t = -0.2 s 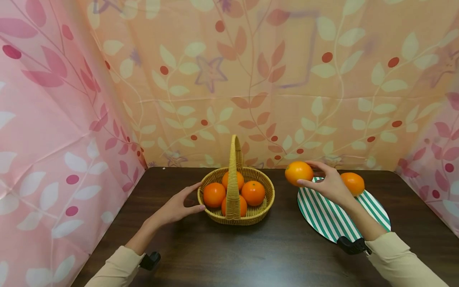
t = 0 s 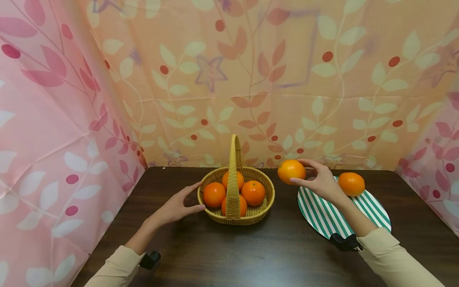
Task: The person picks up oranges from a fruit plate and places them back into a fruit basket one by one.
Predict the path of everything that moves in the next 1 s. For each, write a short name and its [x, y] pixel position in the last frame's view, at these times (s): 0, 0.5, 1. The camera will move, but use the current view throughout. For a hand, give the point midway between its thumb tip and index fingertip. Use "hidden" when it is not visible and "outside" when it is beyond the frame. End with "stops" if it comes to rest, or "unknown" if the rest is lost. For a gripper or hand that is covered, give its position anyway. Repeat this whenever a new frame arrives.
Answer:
yellowish orange: [291, 172] [270, 167] [255, 167]
right hand: [295, 171] [273, 167] [259, 166]

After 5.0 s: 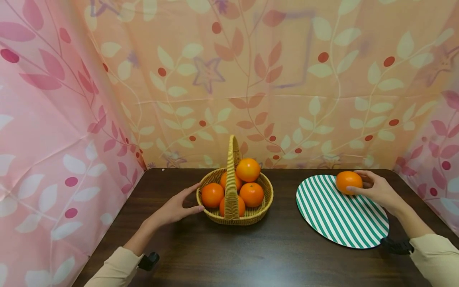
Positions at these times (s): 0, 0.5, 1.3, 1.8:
deep-colored orange: [349, 183] [346, 180] [324, 171] [305, 170]
right hand: [352, 180] [349, 178] [327, 169] [308, 168]

